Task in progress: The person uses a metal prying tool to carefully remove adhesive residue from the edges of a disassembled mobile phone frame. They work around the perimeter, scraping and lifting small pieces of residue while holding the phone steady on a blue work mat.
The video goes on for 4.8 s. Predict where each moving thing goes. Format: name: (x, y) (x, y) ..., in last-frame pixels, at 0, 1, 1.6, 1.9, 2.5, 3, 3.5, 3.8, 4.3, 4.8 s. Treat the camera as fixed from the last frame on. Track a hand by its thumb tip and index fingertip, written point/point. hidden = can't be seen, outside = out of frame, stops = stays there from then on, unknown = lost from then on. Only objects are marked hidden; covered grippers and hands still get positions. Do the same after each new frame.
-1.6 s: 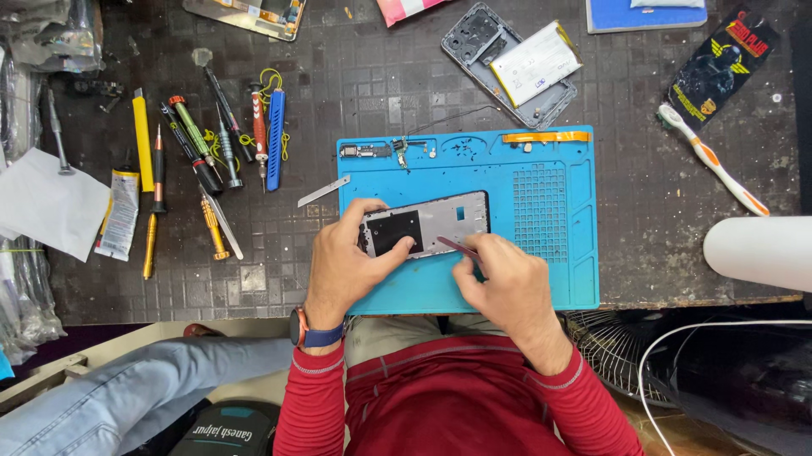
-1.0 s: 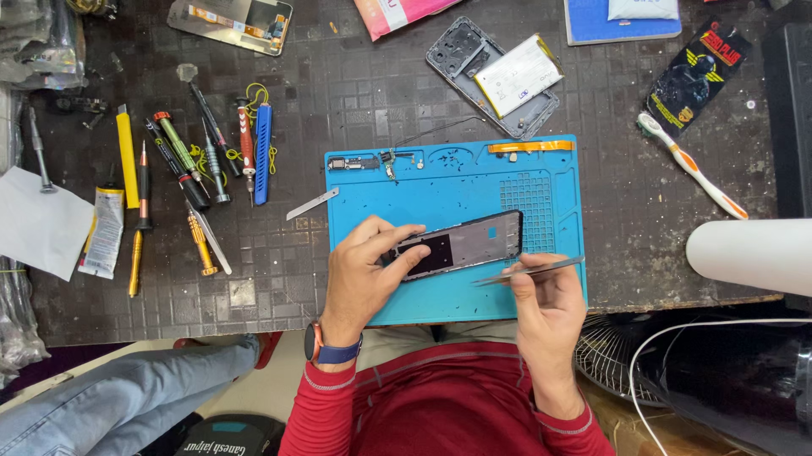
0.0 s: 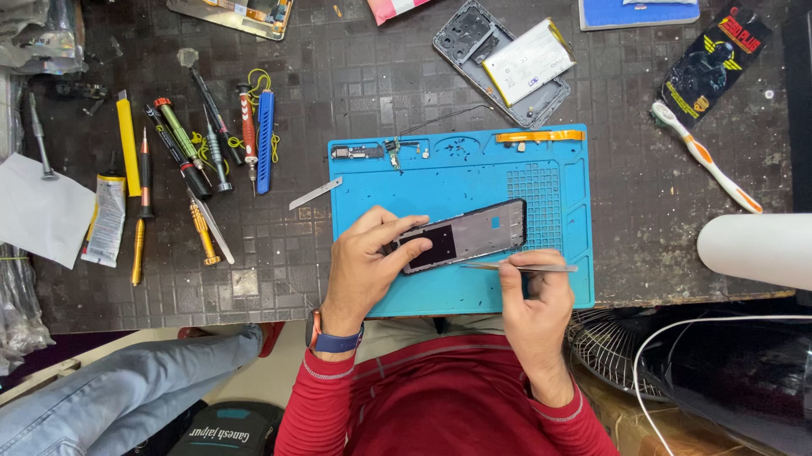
metal tweezers (prying tool): (520, 267) (535, 266) (535, 267) (536, 267) (520, 269) (522, 280) (526, 278) (506, 276) (496, 277) (478, 288)
right hand: (505, 265)/(517, 258) (522, 259)/(532, 255) (521, 261)/(534, 256) (520, 261)/(533, 257) (504, 264)/(516, 261) (500, 269)/(514, 268) (505, 267)/(520, 266) (487, 269)/(500, 266) (480, 274)/(491, 270) (462, 285)/(471, 280)

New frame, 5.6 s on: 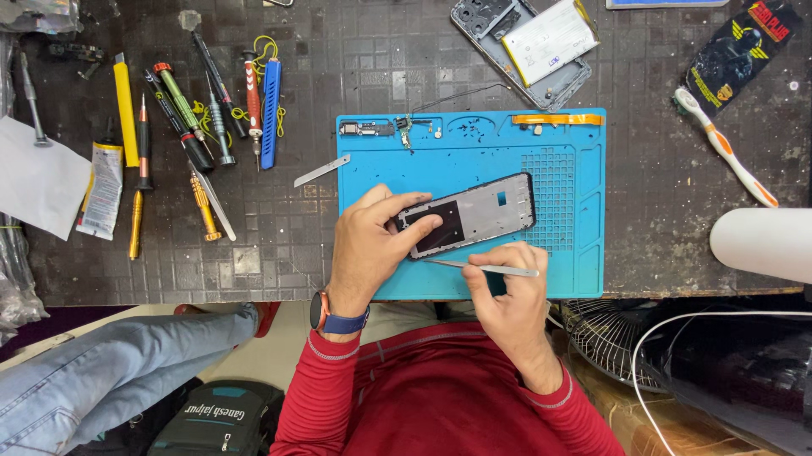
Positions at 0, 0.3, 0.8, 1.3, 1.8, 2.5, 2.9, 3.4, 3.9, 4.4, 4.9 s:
metal tweezers (prying tool): (482, 267) (540, 261) (440, 268) (441, 263) (466, 263) (433, 271) (437, 265) (474, 263) (439, 270) (450, 263) (474, 282)
right hand: (466, 266)/(479, 261) (519, 261)/(504, 262) (436, 267)/(432, 257) (435, 265)/(436, 252) (451, 258)/(459, 250) (436, 276)/(436, 257) (440, 267)/(441, 254) (472, 263)/(463, 250) (440, 266)/(435, 252) (445, 264)/(448, 249) (458, 281)/(463, 278)

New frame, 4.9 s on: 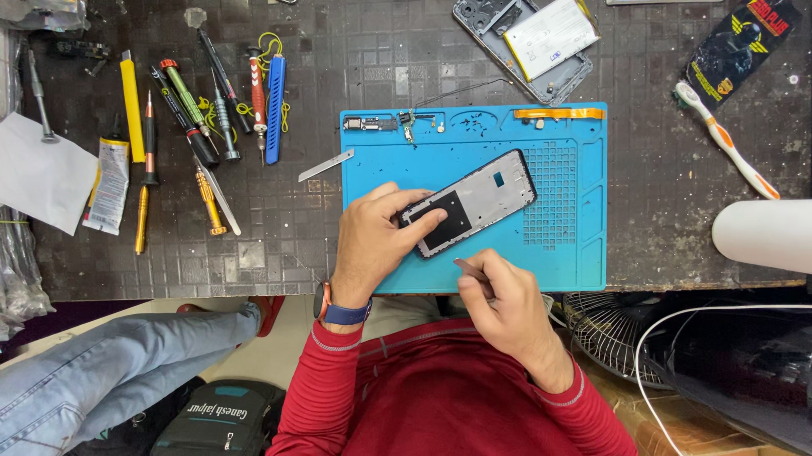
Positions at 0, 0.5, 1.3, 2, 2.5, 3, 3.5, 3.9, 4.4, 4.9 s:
grey and black phone frame: (467, 204) (468, 202) (470, 199) (468, 197) (469, 197) (470, 196) (469, 196) (469, 195) (469, 192) (460, 187)
metal tweezers (prying tool): (480, 276) (441, 279) (439, 268) (458, 280) (441, 273) (435, 265) (434, 263) (431, 263) (465, 258) (500, 251)
right hand: (464, 276)/(469, 273) (426, 269)/(435, 262) (436, 266)/(448, 258) (443, 269)/(448, 261) (433, 269)/(440, 261) (431, 266)/(441, 263) (430, 264)/(440, 258) (426, 263)/(438, 253) (470, 265)/(470, 267) (486, 249)/(490, 259)

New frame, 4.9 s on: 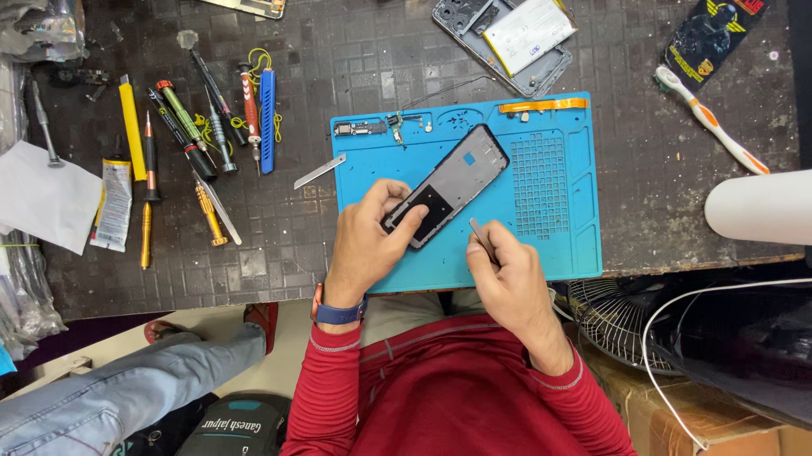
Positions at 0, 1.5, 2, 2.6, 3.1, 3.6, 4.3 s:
grey and black phone frame: (445, 186) (402, 181) stops
metal tweezers (prying tool): (487, 246) (511, 227) (513, 225) (511, 220) (502, 220) (549, 229) (442, 244)
right hand: (473, 245)/(479, 254) (503, 228)/(510, 220) (503, 226)/(511, 219) (499, 220)/(503, 215) (495, 219)/(497, 216) (522, 224)/(514, 216) (450, 246)/(461, 245)

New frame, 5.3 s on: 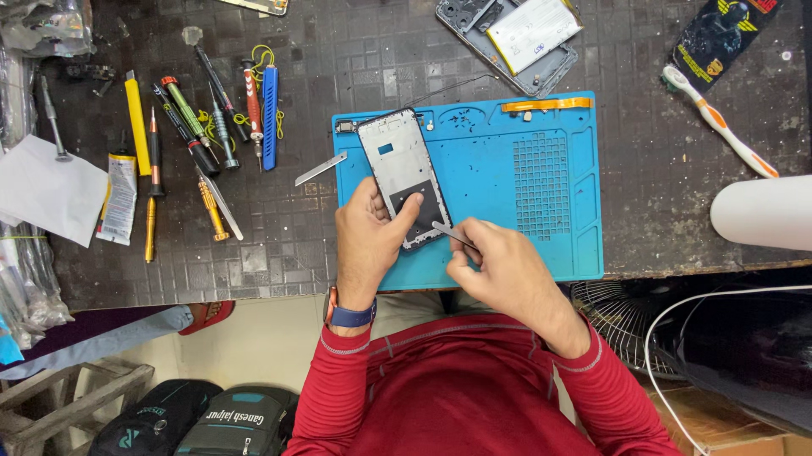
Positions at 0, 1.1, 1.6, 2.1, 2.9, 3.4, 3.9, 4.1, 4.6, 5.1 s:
grey and black phone frame: (405, 179) (405, 178) (405, 177) (409, 176) (435, 185) stops
metal tweezers (prying tool): (464, 241) (441, 247) (442, 241) (484, 257) (555, 241) (535, 244) (534, 243) (534, 242) (518, 242) (532, 245)
left hand: (416, 195)/(402, 188) (417, 196)/(404, 186) (417, 196)/(403, 189) (422, 201)/(409, 182) (443, 209)/(429, 178) (440, 204)/(422, 160) (441, 204)/(422, 161) (441, 203)/(423, 159) (442, 202)/(427, 165) (442, 201)/(428, 167)
right hand: (461, 257)/(466, 250) (453, 247)/(462, 249) (453, 247)/(457, 238) (487, 260)/(489, 265) (535, 236)/(535, 226) (506, 247)/(521, 234) (507, 245)/(521, 233) (505, 244)/(520, 232) (491, 241)/(506, 233) (500, 240)/(519, 233)

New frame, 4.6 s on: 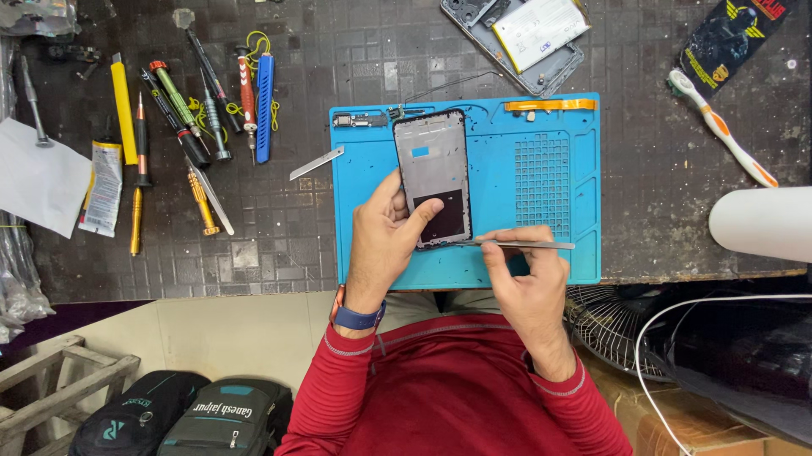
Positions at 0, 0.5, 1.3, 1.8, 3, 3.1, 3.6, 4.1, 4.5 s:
grey and black phone frame: (433, 179) (433, 178) (433, 178) (429, 181) (429, 182) (428, 182) (430, 180) (403, 191) (404, 188)
metal tweezers (prying tool): (515, 243) (529, 246) (520, 243) (554, 236) (452, 249) (452, 249) (522, 216) (532, 227) (519, 223)
left hand: (438, 201)/(423, 162) (438, 200)/(424, 163) (439, 198)/(424, 164) (438, 195)/(425, 168) (437, 197)/(425, 172) (438, 197)/(425, 172) (435, 200)/(419, 169) (429, 206)/(418, 189) (430, 206)/(419, 189)
right hand: (487, 241)/(503, 234) (497, 240)/(516, 234) (491, 240)/(506, 235) (537, 236)/(530, 234) (469, 249)/(478, 249) (467, 251)/(476, 247) (516, 223)/(509, 233) (520, 228)/(515, 215) (502, 221)/(503, 217)

